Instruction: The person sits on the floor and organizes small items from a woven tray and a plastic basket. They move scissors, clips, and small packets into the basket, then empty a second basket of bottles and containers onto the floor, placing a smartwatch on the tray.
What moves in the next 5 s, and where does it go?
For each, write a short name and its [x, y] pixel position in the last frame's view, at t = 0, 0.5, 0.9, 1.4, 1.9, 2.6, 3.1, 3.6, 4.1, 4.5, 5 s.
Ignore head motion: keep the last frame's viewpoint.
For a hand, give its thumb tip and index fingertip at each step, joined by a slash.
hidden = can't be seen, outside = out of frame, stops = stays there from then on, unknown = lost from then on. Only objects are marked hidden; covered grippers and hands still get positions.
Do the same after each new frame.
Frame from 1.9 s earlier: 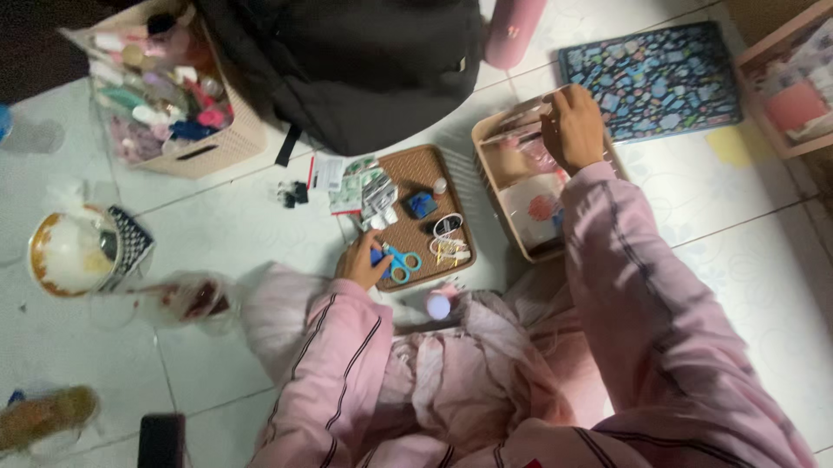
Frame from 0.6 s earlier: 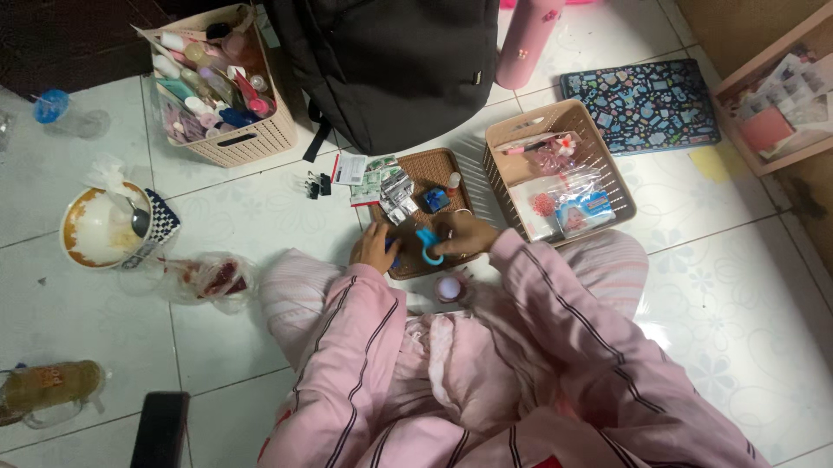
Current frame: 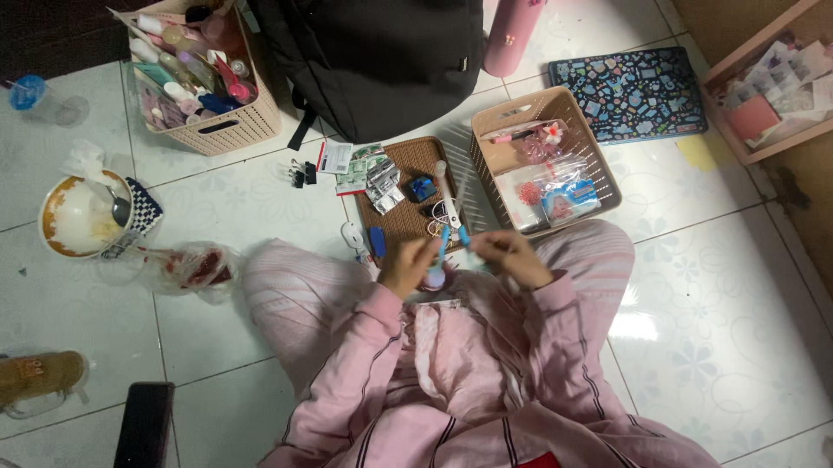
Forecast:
blue-handled scissors: [453, 226] [461, 196] [458, 200] [470, 218] [530, 169] [510, 144] [503, 147] stops
small dark blue stapler: [377, 242] [377, 242] [377, 242] [377, 242] hidden hidden hidden [379, 235] [401, 236] [408, 237] [522, 139]
left hand: [440, 241]/[433, 259] [448, 202]/[449, 223] [445, 205]/[445, 224] [456, 228]/[451, 243] [405, 227]/[403, 230] [388, 218]/[384, 217] [386, 218]/[381, 216] [393, 244]/[371, 223] [401, 249]/[396, 226] [401, 233]/[397, 221] [385, 222]/[379, 217]
right hand: [480, 246]/[470, 243] [485, 212]/[477, 209] [477, 220]/[472, 214] [490, 210]/[480, 207] [539, 155]/[532, 157] [509, 146]/[521, 129] [508, 142]/[518, 128] [441, 202]/[439, 192] [414, 243]/[413, 227] [414, 232]/[413, 224] [531, 141]/[532, 140]

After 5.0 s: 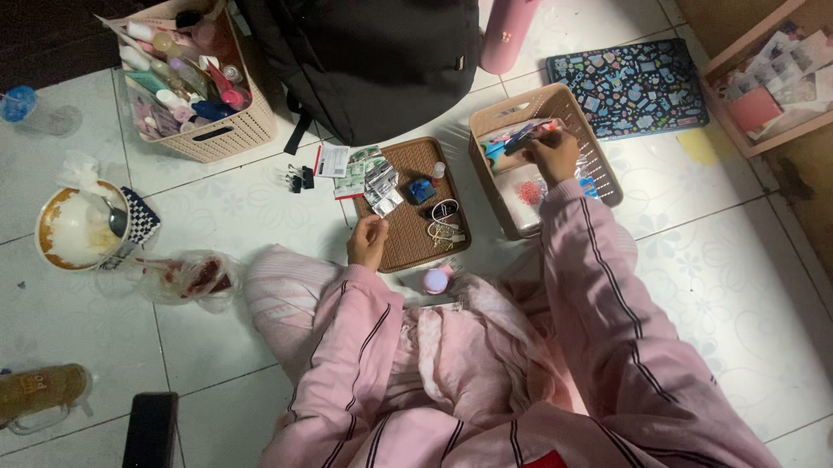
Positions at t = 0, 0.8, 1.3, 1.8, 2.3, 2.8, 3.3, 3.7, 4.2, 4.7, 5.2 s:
small dark blue stapler: [521, 138] [513, 152] [508, 162] [508, 162] [508, 162] hidden hidden hidden hidden hidden hidden
small white box: hidden [353, 214] [371, 225] [392, 237] [419, 218] [521, 150] [509, 153] [512, 158] hidden hidden hidden
white correction tape: [350, 237] [350, 237] [350, 237] [350, 237] [350, 237] [350, 237] [354, 232] [356, 229] [375, 225] [408, 232] [495, 156]
left hand: [385, 224]/[378, 218] [362, 234]/[347, 216] [374, 264]/[360, 238] [397, 247]/[385, 216] [416, 251]/[406, 219] [415, 239]/[397, 208] [385, 227]/[366, 205] [370, 243]/[348, 221] [377, 233]/[367, 217] [401, 238]/[396, 224] [381, 223]/[370, 219]
right hand: [530, 139]/[530, 138] [520, 154]/[527, 153] [477, 179]/[478, 170] [423, 232]/[423, 214] [420, 231]/[419, 210] [506, 159]/[517, 140] [497, 161]/[507, 140] [503, 158]/[512, 139] [439, 228]/[436, 210] [414, 236]/[418, 218] [499, 155]/[509, 153]

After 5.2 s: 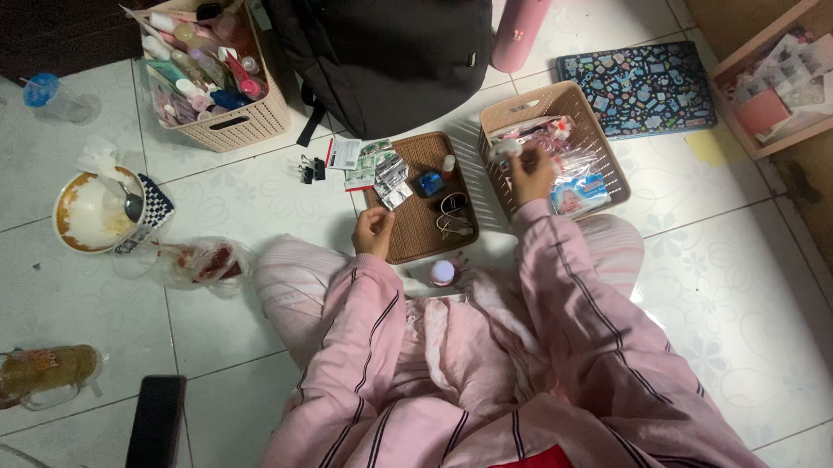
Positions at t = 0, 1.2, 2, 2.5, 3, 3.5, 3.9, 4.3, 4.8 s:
bunch of pill blister packs: [376, 168] [379, 165] [386, 168] [376, 158] [447, 201] [459, 208] [463, 210] [473, 216] [479, 214]
small silver blister pack: [396, 194] [396, 194] [396, 194] [396, 194] [396, 194] [396, 194] [396, 194] [396, 194] [391, 159]
left hand: [391, 215]/[381, 210] [409, 198]/[382, 136] [388, 187]/[391, 162] [382, 176]/[376, 153] [442, 203]/[443, 196] [455, 215]/[452, 200] [437, 192]/[442, 190] [461, 211]/[457, 192] [395, 189]/[394, 155]
right hand: [510, 150]/[520, 148] [513, 212]/[516, 199] [503, 223]/[507, 207] [503, 220]/[505, 210] [465, 224]/[461, 212] [479, 223]/[484, 207] [480, 231]/[488, 209] [482, 217]/[486, 199] [477, 218]/[491, 196]

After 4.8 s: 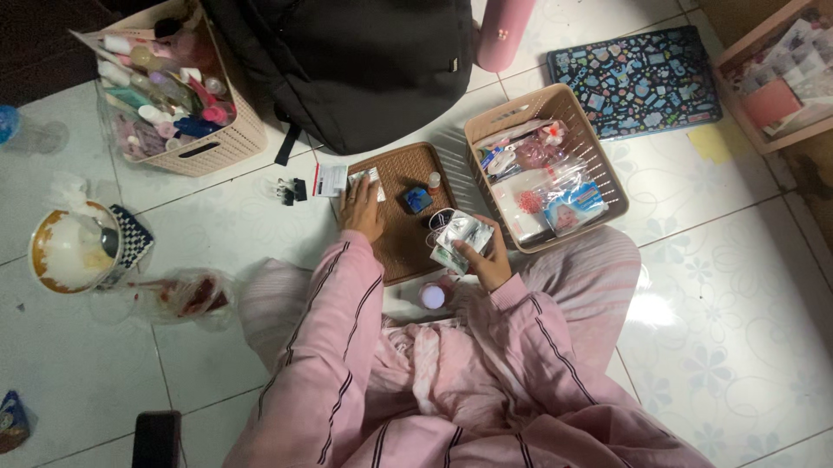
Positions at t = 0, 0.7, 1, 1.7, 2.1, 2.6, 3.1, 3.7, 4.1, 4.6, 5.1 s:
bunch of pill blister packs: [461, 241] [449, 240] [481, 228] [479, 227] [482, 236] [520, 189] [486, 158] [489, 171] [489, 171] [489, 171] hidden
small silver blister pack: [368, 185] [446, 227] [485, 216] [484, 219] hidden hidden hidden hidden hidden hidden hidden
red and white medicine packet: [329, 179] [329, 179] [331, 181] [381, 163] [486, 231] [520, 184] [485, 151] [500, 168] stops
pink and lilac gadget: [435, 295] [435, 295] [435, 295] [435, 295] [435, 295] [435, 295] [435, 295] [435, 295] [429, 290] [531, 148] [496, 137]
left hand: [376, 213]/[372, 179] [427, 225]/[424, 221] [352, 193]/[329, 177] [363, 182]/[355, 166] [450, 238]/[447, 222] [416, 239]/[395, 209] [363, 251]/[346, 233] [368, 249]/[352, 232] [368, 249]/[353, 232] [370, 248]/[355, 231] [374, 247]/[360, 232]
right hand: [458, 246]/[473, 220] [451, 248]/[461, 215] [479, 237]/[495, 206] [481, 233]/[498, 205] [469, 242]/[487, 218] [517, 200]/[537, 184] [483, 164]/[516, 132] [427, 286]/[432, 250] [438, 305]/[431, 276] [552, 135]/[546, 146] [507, 122]/[526, 125]

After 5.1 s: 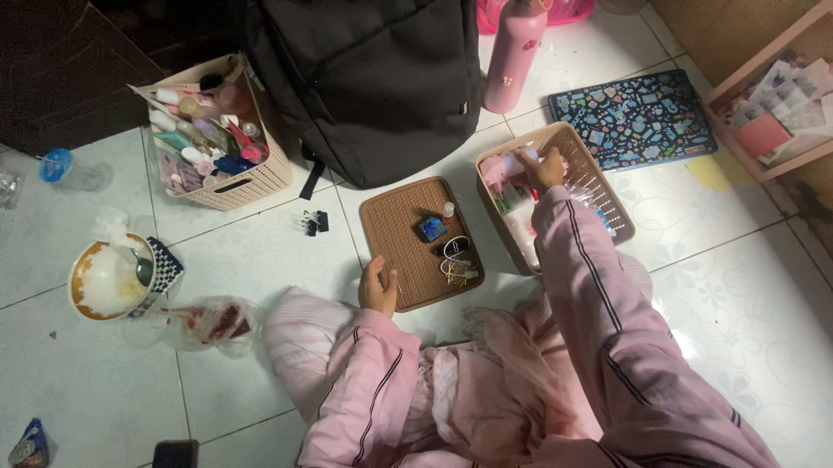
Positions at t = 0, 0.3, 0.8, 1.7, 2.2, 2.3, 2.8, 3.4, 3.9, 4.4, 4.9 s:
black binder clip: [321, 221] [321, 221] [321, 221] [328, 224] [481, 280] [483, 285] [506, 289] [569, 250] [553, 248] [552, 251] hidden
black binder clip: [311, 226] [311, 226] [311, 226] [317, 226] [467, 292] [468, 296] [484, 284] [545, 228] [536, 256] stops
blue pencil sharpener: [431, 227] [431, 227] [431, 227] [431, 227] [431, 227] [431, 227] [431, 227] [431, 227] [430, 228] [429, 228] [509, 220]
left hand: [394, 271]/[381, 257] [396, 271]/[384, 257] [397, 270]/[386, 257] [323, 227]/[325, 220] [458, 282]/[463, 277] [461, 287]/[465, 280] [469, 280]/[466, 256] [536, 231]/[544, 224] [457, 204]/[459, 196] [432, 242]/[419, 221] [504, 239]/[498, 203]
right hand: [518, 151]/[536, 154] [514, 150]/[534, 152] [490, 172]/[528, 144] [545, 250]/[577, 228] [478, 283]/[474, 271] [479, 285]/[474, 279] [511, 283]/[510, 277] [572, 241]/[579, 236] [543, 251]/[547, 244] [540, 243]/[548, 246] [524, 233]/[528, 225]

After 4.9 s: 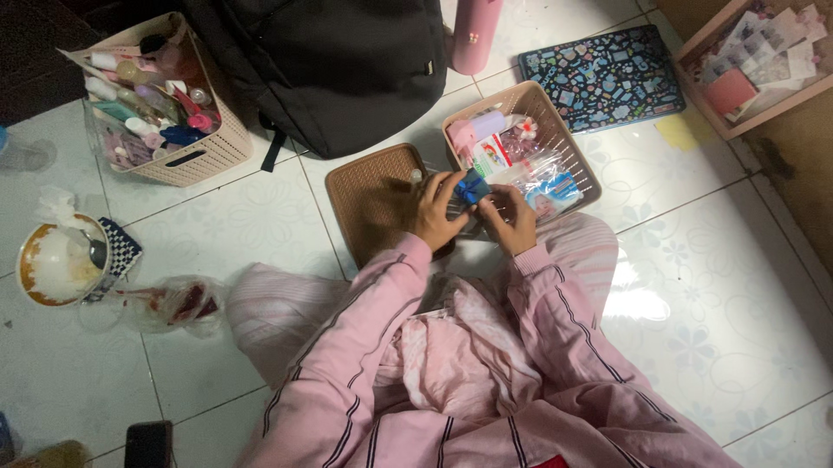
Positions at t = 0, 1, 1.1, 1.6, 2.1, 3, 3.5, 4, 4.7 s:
blue pencil sharpener: [471, 189] [488, 189] stops
black device with white cable: [426, 220] [425, 220] [423, 219] [421, 224] [444, 216] [406, 195] [434, 214] [446, 218] [516, 193]
left hand: [468, 208]/[459, 171] [427, 239]/[425, 215] [421, 235]/[423, 217] [421, 233]/[414, 218] [436, 225]/[441, 207] [396, 201]/[403, 182] [426, 218]/[429, 202] [448, 233]/[440, 201] [419, 232]/[402, 204]
right hand: [487, 202]/[492, 194] [497, 198]/[509, 186] [496, 197]/[509, 184] [497, 205]/[504, 195] [449, 246]/[459, 219] [470, 239]/[468, 231] [453, 229]/[450, 214] [457, 225]/[447, 223] [516, 201]/[522, 183]

